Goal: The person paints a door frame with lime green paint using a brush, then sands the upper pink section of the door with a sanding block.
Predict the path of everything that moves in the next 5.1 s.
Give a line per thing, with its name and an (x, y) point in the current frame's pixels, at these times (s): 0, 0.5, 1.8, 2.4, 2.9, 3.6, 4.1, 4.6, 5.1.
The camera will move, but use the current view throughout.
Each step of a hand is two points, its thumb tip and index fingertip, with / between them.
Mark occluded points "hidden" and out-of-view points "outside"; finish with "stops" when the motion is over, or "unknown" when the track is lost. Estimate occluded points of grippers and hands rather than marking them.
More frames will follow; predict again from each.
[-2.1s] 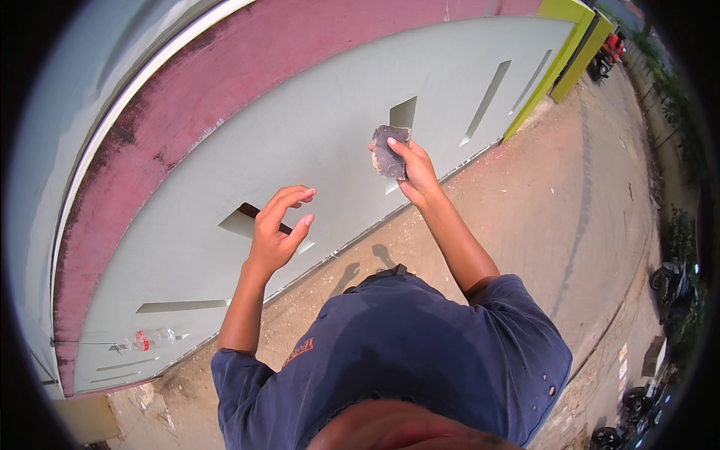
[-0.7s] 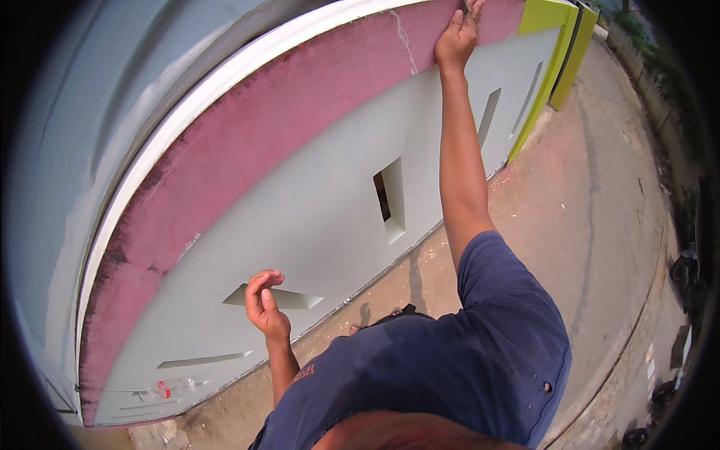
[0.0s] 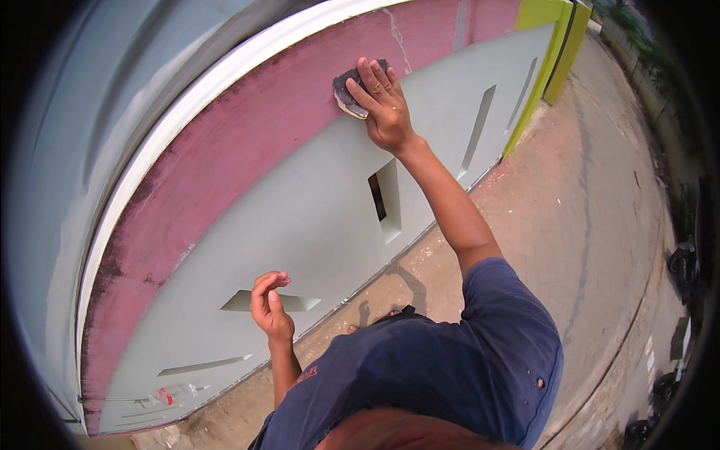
dark gray folded sandpaper: (359, 88) (333, 88) (338, 91) (243, 126) (328, 67) (272, 144) (310, 122) (313, 109) (257, 133)
left hand: (271, 291)/(273, 277) (280, 288)/(285, 273) (256, 317)/(259, 306) (233, 337)/(236, 327) (229, 351)/(232, 341) (259, 320)/(263, 308) (284, 295)/(286, 282) (293, 284)/(296, 269) (299, 285)/(300, 272)
right hand: (390, 73)/(386, 49) (361, 75)/(344, 50) (375, 75)/(378, 48) (280, 108)/(256, 84) (309, 87)/(310, 50) (291, 135)/(279, 110) (365, 91)/(359, 67) (350, 88)/(341, 63) (327, 79)/(306, 56)

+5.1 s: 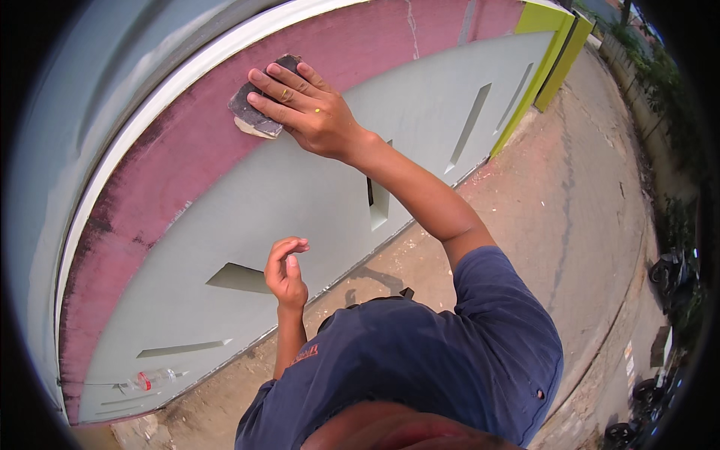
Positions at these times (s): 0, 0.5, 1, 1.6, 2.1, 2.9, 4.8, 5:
dark gray folded sandpaper: (267, 98) (309, 103) (211, 133) (205, 99) (251, 91) (291, 128) (198, 350) (194, 355)
left hand: (292, 257)/(294, 243) (294, 266)/(297, 252) (254, 286)/(257, 275) (211, 319)/(213, 309) (220, 314)/(225, 303) (279, 272)/(282, 261) (205, 364)/(197, 361) (207, 365)/(199, 361)
right hand: (341, 55)/(326, 29) (360, 69)/(355, 43) (261, 112)/(229, 96) (210, 130)/(190, 103) (246, 118)/(230, 86) (315, 118)/(301, 93) (206, 349)/(205, 332) (202, 364)/(199, 338)

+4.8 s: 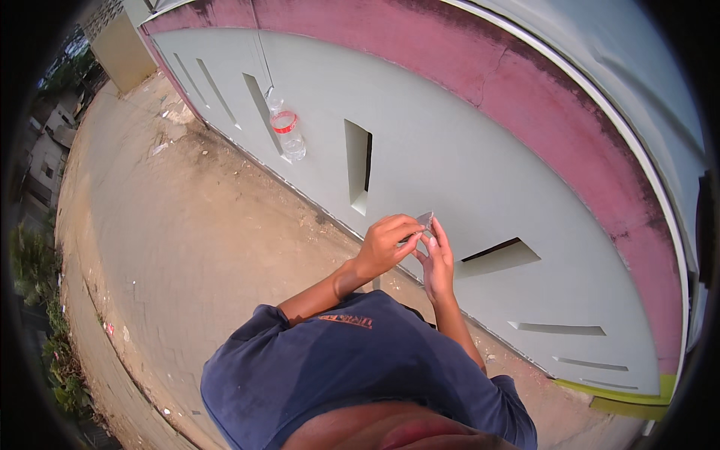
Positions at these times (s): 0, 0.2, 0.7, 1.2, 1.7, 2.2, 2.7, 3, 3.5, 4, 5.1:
dark gray folded sandpaper: (424, 223) (414, 217) (523, 277) (666, 285) (670, 267) (670, 285) (674, 299) (671, 332) hidden hidden (662, 330)
left hand: (418, 240)/(421, 230) (414, 241)/(419, 231) (453, 283)/(468, 279) (500, 300)/(512, 296) (518, 307)/(529, 304) (521, 301)/(530, 299) (534, 302)/(541, 302) (536, 305)/(543, 303) (532, 306)/(540, 305) (530, 305)/(537, 303) (524, 292)/(529, 289)
right hand: (432, 236)/(433, 219) (412, 233)/(423, 211) (534, 288)/(537, 274) (655, 281)/(672, 287) (659, 278)/(675, 269) (659, 292)/(674, 292) (664, 299)/(678, 300) (670, 321)/(680, 322) (664, 302)/(671, 298) (662, 305)/(672, 300) (653, 321)/(664, 321)

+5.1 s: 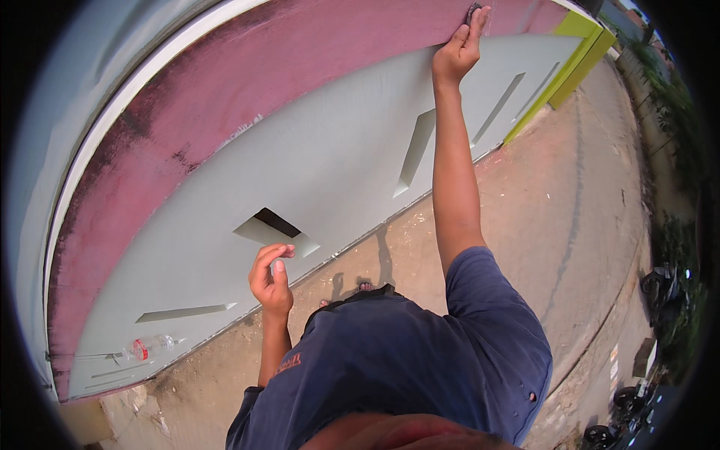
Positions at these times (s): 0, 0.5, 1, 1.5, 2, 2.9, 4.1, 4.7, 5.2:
dark gray folded sandpaper: (474, 16) outside outside (214, 49) (145, 102) (239, 297) (316, 281) (326, 264) (326, 254)
left hand: (282, 258)/(285, 245) (271, 274)/(274, 262) (234, 298)/(235, 290) (196, 337)/(197, 330) (178, 349)/(178, 340) (196, 345)/(192, 336) (295, 282)/(297, 280) (312, 269)/(314, 268) (313, 261)/(312, 258)
right hand: (449, 29)/(461, 8) outside outside (202, 87)/(198, 45) (143, 130)/(133, 88) (245, 298)/(238, 283) (326, 265)/(320, 260) (326, 243)/(321, 240) (328, 250)/(323, 245)

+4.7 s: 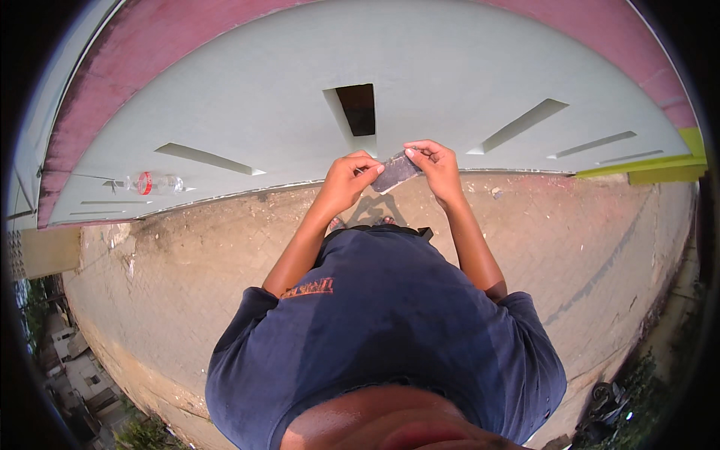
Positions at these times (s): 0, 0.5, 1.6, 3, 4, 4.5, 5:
dark gray folded sandpaper: (396, 172) (403, 162) (637, 61) outside outside outside outside
left hand: (381, 169)/(381, 169) (387, 161)/(387, 158) (380, 156)/(383, 143) (271, 158)/(273, 148) (203, 162)/(204, 154) (208, 162)/(205, 155) (189, 172)/(185, 165)
right hand: (407, 152)/(403, 147) (407, 159)/(404, 152) (605, 37)/(637, 43) outside outside outside outside

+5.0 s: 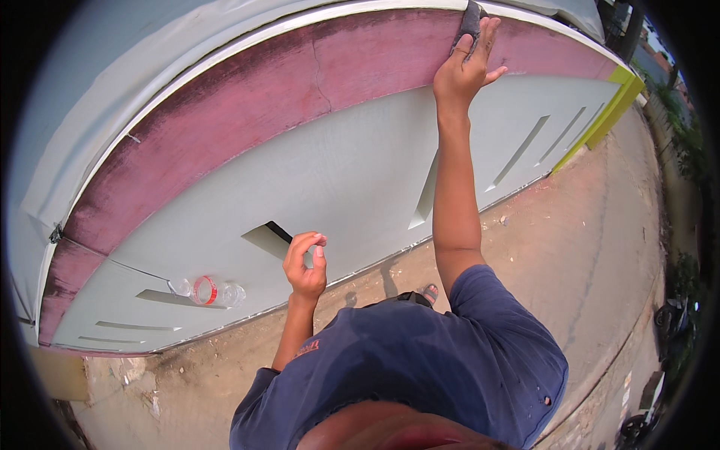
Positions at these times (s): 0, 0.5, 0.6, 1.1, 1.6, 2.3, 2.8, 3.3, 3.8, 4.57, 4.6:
dark gray folded sandpaper: (468, 26) (466, 25) (370, 59) (319, 127) (490, 258) (376, 167) (239, 122) (212, 89) (255, 75) (317, 63) (299, 71)
left hand: (321, 245)/(320, 236) (294, 251)/(292, 243) (301, 247)/(299, 238) (341, 244)/(340, 235) (451, 253)/(443, 236) (379, 173)/(358, 148) (268, 105)/(224, 112) (250, 77)/(200, 94) unknown
right hand: (439, 31)/(461, 7) (424, 44)/(448, 12) (379, 70)/(394, 35) (346, 154)/(339, 120) (496, 256)/(488, 252) (520, 219)/(504, 220) (519, 184)/(508, 187) (492, 179)/(482, 185) (507, 169)/(498, 174) (499, 176)/(490, 183) (498, 176)/(489, 183)

